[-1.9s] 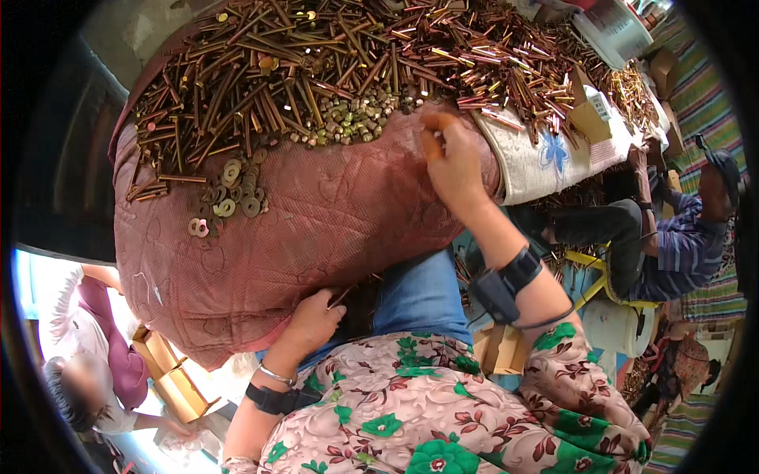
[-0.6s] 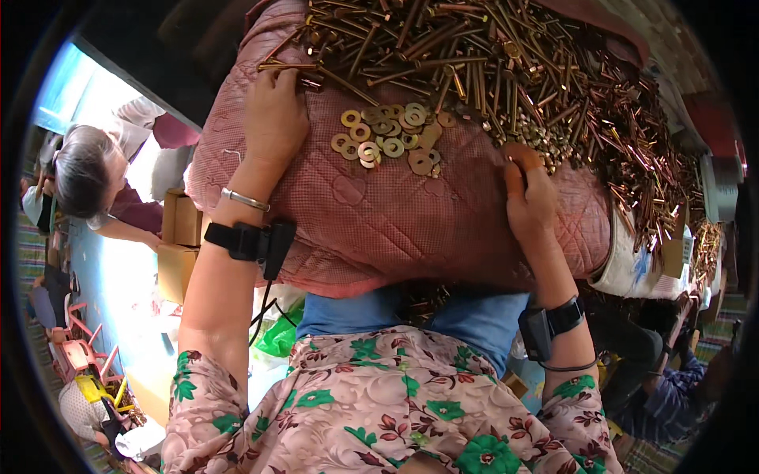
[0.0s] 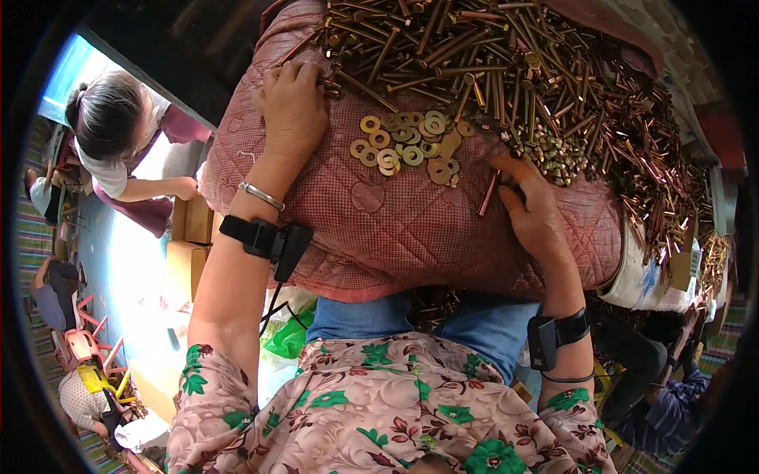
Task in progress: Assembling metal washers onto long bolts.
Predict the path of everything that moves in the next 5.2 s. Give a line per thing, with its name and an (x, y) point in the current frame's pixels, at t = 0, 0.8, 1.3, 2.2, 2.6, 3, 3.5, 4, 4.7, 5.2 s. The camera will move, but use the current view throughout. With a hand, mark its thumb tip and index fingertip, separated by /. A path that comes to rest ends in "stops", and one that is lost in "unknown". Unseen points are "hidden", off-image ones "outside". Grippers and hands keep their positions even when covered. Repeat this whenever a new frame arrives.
long brass bolt: hidden (299, 89) (439, 203) (409, 198) (426, 201) (436, 207) (435, 216) (432, 223) (422, 228) (426, 246)
copper sleeve tube: (487, 193) (511, 148) (516, 182) (468, 145) (453, 158) (476, 160) (483, 168) (487, 195) (481, 190) (459, 217)
flat metal washer: hidden hidden hidden (432, 167) (438, 175) (444, 185) (453, 197) hidden hidden hidden
left hand: (317, 91)/(316, 71) (308, 108)/(305, 98) (426, 228)/(441, 220) (404, 226)/(413, 218) (417, 224)/(422, 219) (423, 226)/(427, 218) (418, 241)/(428, 231) (431, 236)/(432, 218) (409, 248)/(415, 234) (420, 256)/(427, 254)
right hand: (505, 188)/(497, 163) (501, 176)/(512, 162) (516, 194)/(513, 180) (453, 171)/(467, 141) (446, 177)/(464, 149) (460, 180)/(471, 136) (459, 205)/(461, 184) (463, 235)/(456, 208) (484, 184)/(479, 169) (458, 214)/(448, 204)

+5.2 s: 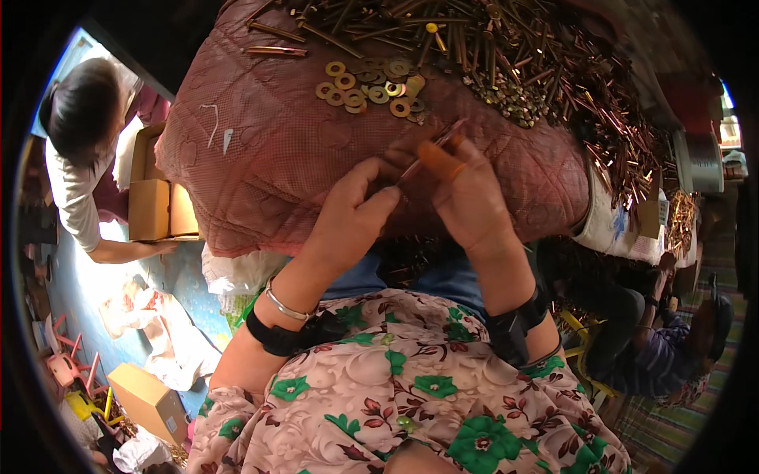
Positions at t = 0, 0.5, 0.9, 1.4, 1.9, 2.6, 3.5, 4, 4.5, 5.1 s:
long brass bolt: (401, 180) (409, 171) (422, 169) (415, 161) (424, 180) (425, 195) (433, 203) (433, 201) (434, 205) (437, 212)
copper sleeve tube: (432, 149) (418, 162) (425, 165) (416, 159) (425, 179) (426, 195) (435, 202) (434, 201) (434, 205) (436, 213)
small cone nut: hidden hidden hidden (474, 119) (451, 162) (447, 184) (454, 193) (454, 190) (458, 193) (460, 201)
left hand: (395, 189)/(401, 188) (405, 170)/(415, 170) (413, 179)/(415, 185) (404, 174)/(412, 177) (409, 194)/(415, 197) (411, 207)/(413, 209) (419, 213)/(417, 211) (417, 210)/(417, 208) (414, 212)/(418, 218) (417, 216)/(419, 229)
right hand: (431, 145)/(420, 137) (418, 182)/(408, 161) (481, 99)/(489, 93) (479, 124)/(481, 110) (465, 167)/(456, 148) (455, 178)/(455, 167) (466, 187)/(459, 177) (464, 190)/(460, 178) (459, 196)/(458, 184) (461, 207)/(459, 190)

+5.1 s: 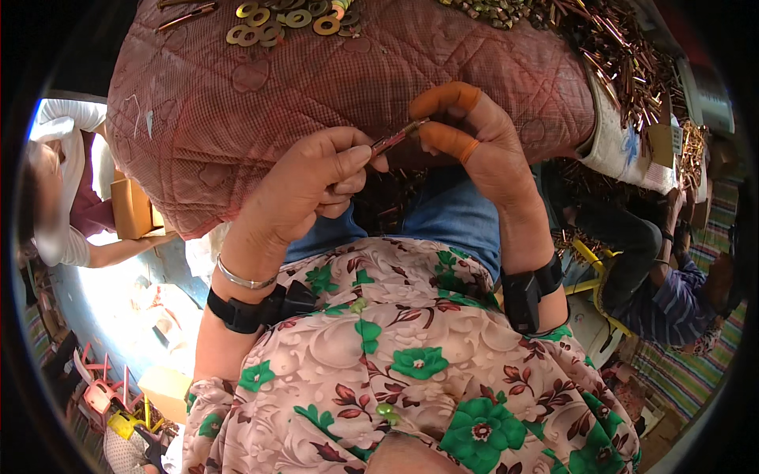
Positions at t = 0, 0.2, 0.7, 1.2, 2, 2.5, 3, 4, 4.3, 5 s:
long brass bolt: (393, 140) (392, 147) (390, 141) (399, 140) (410, 152) (406, 158) (390, 179) (396, 188) hidden hidden
copper sleeve tube: (391, 141) (390, 148) (390, 141) (400, 140) (412, 151) (406, 158) (390, 179) (396, 188) hidden hidden
left hand: (367, 148)/(375, 164) (366, 151)/(373, 170) (375, 153)/(377, 166) (377, 155)/(376, 152) (395, 171)/(383, 160) (383, 183)/(374, 173) (376, 196)/(366, 185) (386, 200)/(382, 184) (388, 189)/(393, 159) (198, 28)/(198, 9)
right hand: (424, 129)/(418, 108) (422, 134)/(417, 112) (421, 120)/(420, 118) (436, 119)/(432, 118) (443, 132)/(433, 127) (439, 128)/(434, 125) (432, 151)/(434, 161) (420, 168)/(427, 169) (404, 103)/(410, 88) (331, 44)/(338, 23)

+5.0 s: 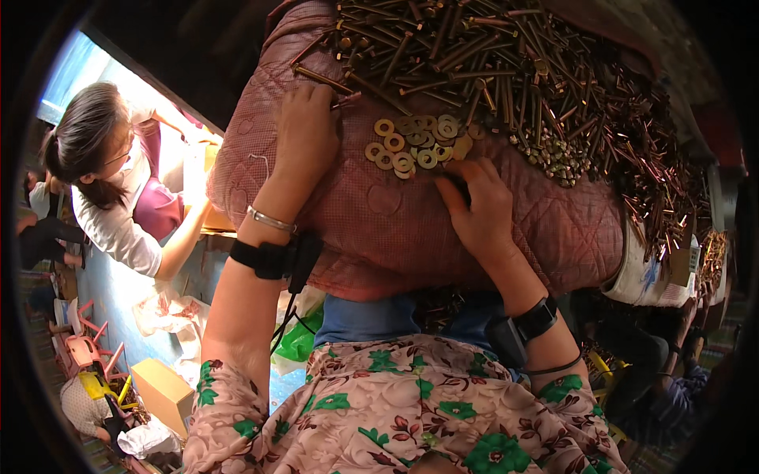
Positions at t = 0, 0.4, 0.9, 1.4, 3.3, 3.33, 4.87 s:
long brass bolt: (378, 94) (378, 94) (383, 86) (387, 78) (456, 177) (457, 187) (483, 253)
copper sleeve tube: (346, 100) (346, 100) (346, 100) (368, 101) (414, 168) (413, 176) (550, 224)
flat metal washer: hidden hidden (448, 165) (446, 163) (490, 176) (489, 181) (465, 259)
left hand: (328, 111)/(330, 91) (367, 101)/(368, 80) (365, 107)/(374, 89) (376, 111)/(370, 98) (422, 192)/(417, 177) (425, 200)/(422, 188) (457, 267)/(458, 261)
right hand: (443, 182)/(453, 165) (447, 178)/(456, 164) (450, 178)/(458, 166) (451, 178)/(458, 162) (500, 192)/(492, 176) (502, 196)/(493, 178) (585, 214)/(576, 202)

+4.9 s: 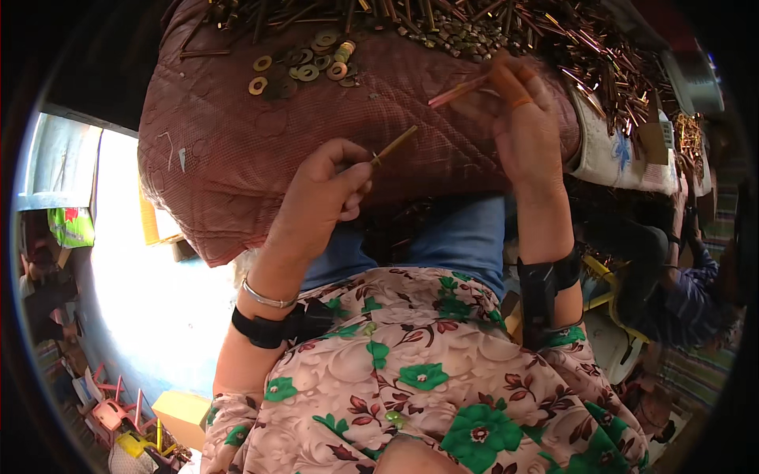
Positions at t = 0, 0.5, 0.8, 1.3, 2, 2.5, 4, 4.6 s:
long brass bolt: (394, 146) (389, 156) (403, 141) (408, 143) (401, 140) (393, 139) (390, 162) (392, 173)
copper sleeve tube: (459, 90) (400, 145) (402, 142) (406, 147) (398, 144) (389, 144) (388, 163) (390, 175)
small cone nut: hidden hidden hidden hidden (451, 74) (418, 115) (413, 146) (412, 162)
left hand: (369, 170)/(370, 164) (378, 154)/(383, 155) (387, 159)/(394, 165) (392, 157)/(395, 163) (382, 157)/(388, 163) (373, 159)/(377, 163) (368, 179)/(365, 180) (367, 186)/(367, 187)
right hand: (497, 68)/(485, 62) (435, 105)/(429, 104) (433, 101)/(430, 101) (450, 55)/(465, 49) (459, 70)/(451, 65) (433, 111)/(422, 105) (422, 138)/(416, 140) (417, 156)/(413, 155)

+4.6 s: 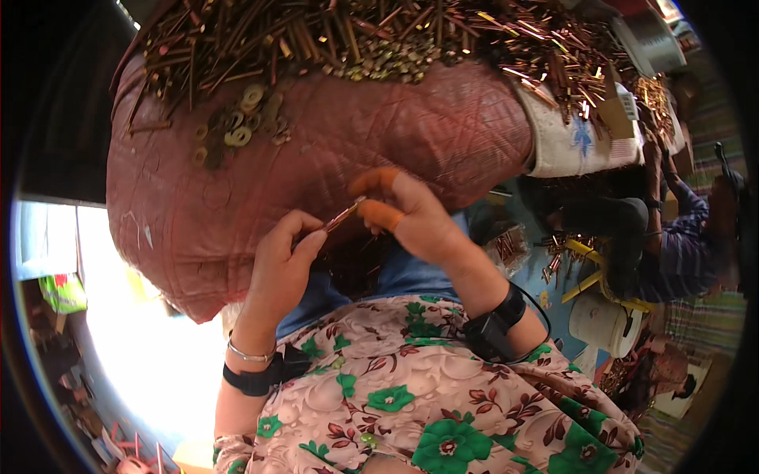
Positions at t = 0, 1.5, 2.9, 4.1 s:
copper sleeve tube: hidden (493, 81) (330, 116) (296, 109)
left hand: (319, 234)/(320, 234) (356, 168)/(364, 174) (239, 149)/(236, 144) (236, 150)/(230, 146)
right hand: (361, 197)/(358, 195) (496, 94)/(499, 88) (327, 117)/(329, 99) (289, 125)/(295, 100)

